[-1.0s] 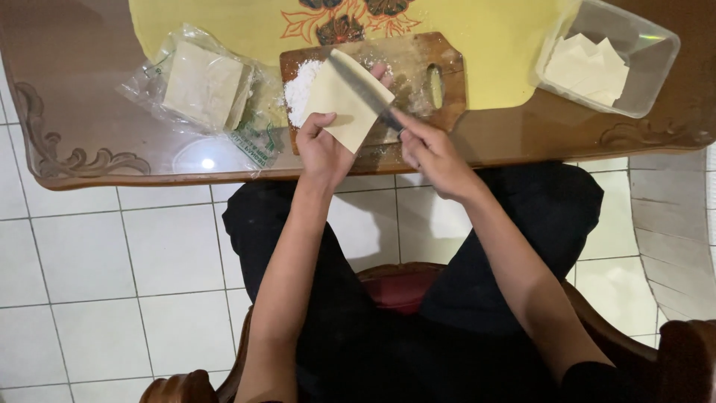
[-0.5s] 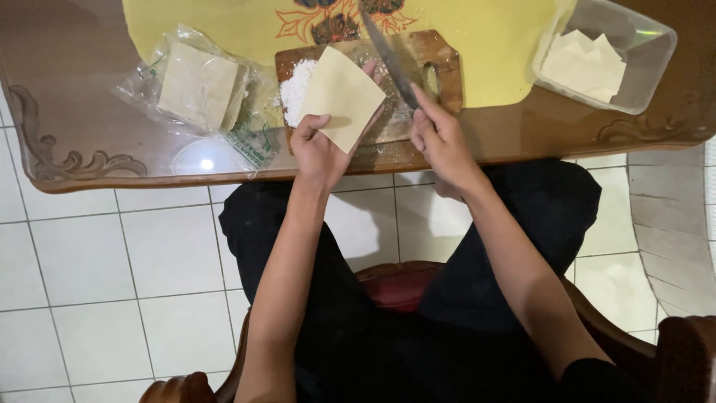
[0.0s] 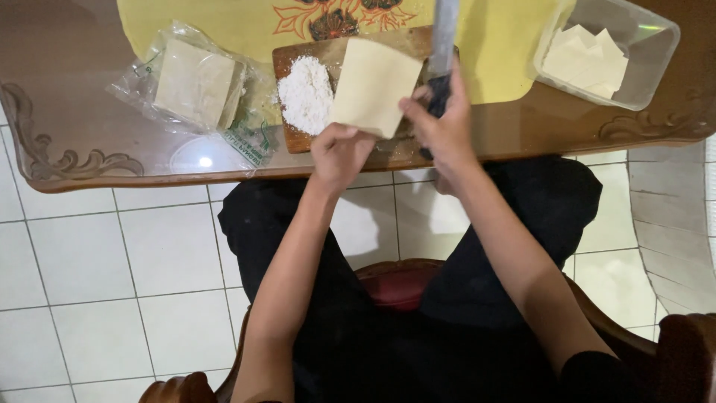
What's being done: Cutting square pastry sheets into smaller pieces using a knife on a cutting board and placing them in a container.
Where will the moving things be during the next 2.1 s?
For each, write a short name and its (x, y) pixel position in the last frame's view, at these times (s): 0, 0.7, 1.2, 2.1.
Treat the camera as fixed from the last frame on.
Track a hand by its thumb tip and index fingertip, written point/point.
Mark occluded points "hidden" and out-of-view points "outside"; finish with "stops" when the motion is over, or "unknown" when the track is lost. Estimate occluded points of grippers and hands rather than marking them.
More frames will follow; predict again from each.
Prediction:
black-handled kitchen knife: (441, 62) (438, 48) (447, 59) (353, 118)
square pastry sheet: (375, 87) (387, 114) (365, 91) (334, 91)
left hand: (354, 131)/(357, 131) (383, 125)/(398, 101) (354, 92)/(355, 74) (343, 119)/(340, 109)
right hand: (400, 99)/(448, 48) (407, 96)/(437, 36) (407, 94)/(446, 50) (390, 153)/(371, 133)

